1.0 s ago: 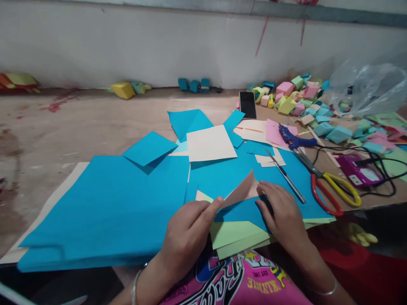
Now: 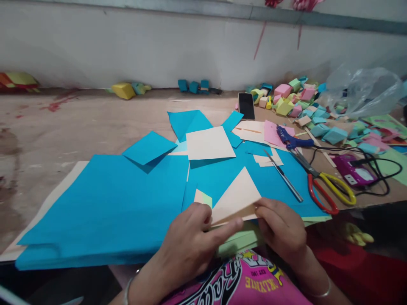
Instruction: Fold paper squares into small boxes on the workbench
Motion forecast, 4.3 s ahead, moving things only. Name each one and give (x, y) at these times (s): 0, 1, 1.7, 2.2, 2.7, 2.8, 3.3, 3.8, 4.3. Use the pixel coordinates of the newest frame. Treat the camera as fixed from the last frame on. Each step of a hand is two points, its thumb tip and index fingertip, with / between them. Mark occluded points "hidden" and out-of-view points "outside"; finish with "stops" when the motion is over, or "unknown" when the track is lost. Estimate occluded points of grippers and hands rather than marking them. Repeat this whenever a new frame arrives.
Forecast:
pale peach paper square: (238, 202) (233, 204) (236, 194) (236, 191) (236, 195) (235, 195) (233, 197) (242, 219) (245, 214)
left hand: (210, 227)/(235, 216) (210, 214)/(208, 219) (224, 212)/(231, 198) (240, 244)/(244, 206) (219, 232)/(223, 211) (208, 233)/(213, 214) (205, 210)/(210, 195) (218, 241)/(215, 228) (223, 219)/(224, 217)
right hand: (261, 216)/(253, 213) (266, 212)/(259, 211) (255, 198)/(262, 200) (254, 218)/(249, 209) (271, 218)/(266, 209) (271, 217)/(267, 210) (265, 212)/(260, 205) (270, 226)/(268, 227) (268, 230)/(262, 217)

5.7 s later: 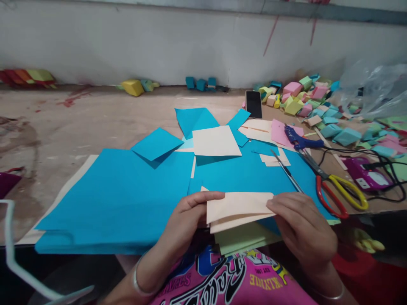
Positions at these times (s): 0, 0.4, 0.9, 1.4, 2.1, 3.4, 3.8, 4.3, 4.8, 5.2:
pale peach paper square: (242, 210) (244, 213) (245, 215) (243, 223) (242, 218) (247, 199) (248, 187) (246, 182) stops
left hand: (210, 204)/(222, 199) (220, 215)/(221, 206) (223, 221)/(221, 208) (216, 206)/(218, 210) (212, 206)/(218, 209) (208, 210)/(222, 206) (223, 178)/(223, 183) (223, 175)/(221, 178) (222, 168)/(223, 173) (222, 168)/(223, 172)
right hand: (274, 213)/(267, 207) (274, 212)/(272, 210) (270, 206)/(272, 207) (269, 212)/(273, 216) (275, 214)/(273, 213) (283, 205)/(280, 204) (271, 174)/(269, 180) (265, 170)/(264, 176) stops

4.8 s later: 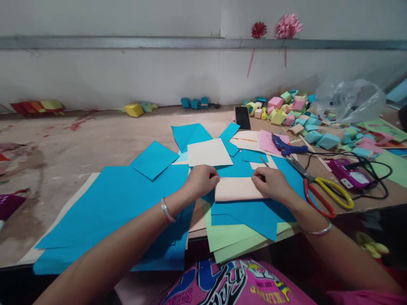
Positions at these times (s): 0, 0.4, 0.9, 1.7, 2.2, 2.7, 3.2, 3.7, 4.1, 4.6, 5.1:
pale peach paper square: (238, 189) (238, 188) (237, 188) (238, 187) (243, 187) (245, 187) (248, 186) (246, 185) (250, 185) (252, 186) (240, 188)
left hand: (216, 178)/(218, 182) (216, 178)/(217, 182) (213, 179)/(216, 182) (225, 182)/(225, 187) (240, 181)/(236, 182) (244, 177)/(235, 181) (246, 193)/(248, 181) (247, 201)/(248, 179) (248, 201)/(248, 176) (256, 196)/(246, 177) (228, 201)/(230, 181)
right hand: (256, 177)/(256, 183) (254, 177)/(255, 181) (253, 177)/(254, 181) (252, 176)/(247, 178) (251, 176)/(250, 182) (252, 177)/(252, 182) (253, 176)/(251, 180) (255, 200)/(245, 192) (281, 203)/(274, 201) (269, 205)/(255, 197) (273, 206)/(256, 196)

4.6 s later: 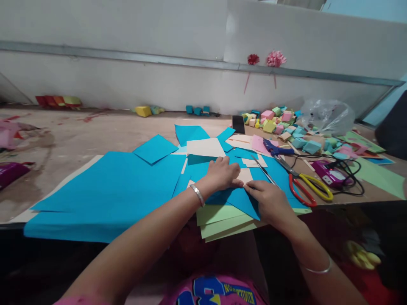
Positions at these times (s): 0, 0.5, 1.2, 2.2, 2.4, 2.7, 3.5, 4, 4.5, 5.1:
pale peach paper square: (242, 177) (230, 178) (231, 179) (206, 146) (208, 152) (205, 155) (203, 145) (209, 145) stops
left hand: (244, 185)/(237, 171) (218, 188)/(222, 172) (215, 188)/(219, 171) (186, 122)/(204, 143) (194, 138)/(207, 150) (188, 133)/(208, 147) (197, 151)/(202, 144) (192, 136)/(199, 137) (197, 142)/(196, 136) (196, 142)/(195, 142)
right hand: (256, 193)/(244, 187) (260, 196)/(245, 187) (275, 190)/(265, 191) (228, 139)/(221, 140) (226, 146)/(218, 144) (221, 152)/(212, 151) (219, 150)/(221, 151) (219, 148)/(227, 152) (216, 150)/(219, 151) (219, 145)/(222, 149)

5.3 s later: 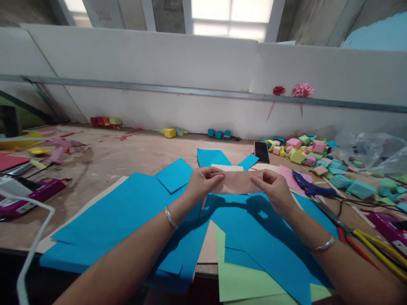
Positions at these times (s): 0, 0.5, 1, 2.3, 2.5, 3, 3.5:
pale peach paper square: (237, 182) (239, 184) (240, 185) (241, 209) (244, 210) stops
left hand: (226, 177)/(225, 176) (224, 179)/(226, 177) (225, 178)/(225, 178) (225, 203)/(228, 207) (237, 212)/(239, 214) (236, 220)/(238, 224) (233, 221)/(233, 223)
right hand: (252, 178)/(258, 183) (254, 176)/(254, 167) (259, 173)/(256, 172) (257, 201)/(259, 204) stops

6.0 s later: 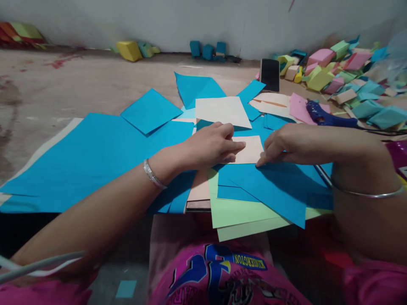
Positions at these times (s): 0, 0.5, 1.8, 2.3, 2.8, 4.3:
pale peach paper square: (244, 152) (238, 144) (229, 152) (238, 150) (232, 152) (226, 150)
left hand: (236, 156)/(237, 152) (237, 160)/(233, 155) (208, 168)/(231, 151) (227, 161)/(230, 153) (213, 160)/(231, 150) (220, 131)/(220, 116)
right hand: (272, 161)/(261, 168) (247, 173)/(245, 177) (244, 165)/(247, 170) (266, 149)/(280, 152) (251, 157)/(258, 162) (262, 143)/(249, 146)

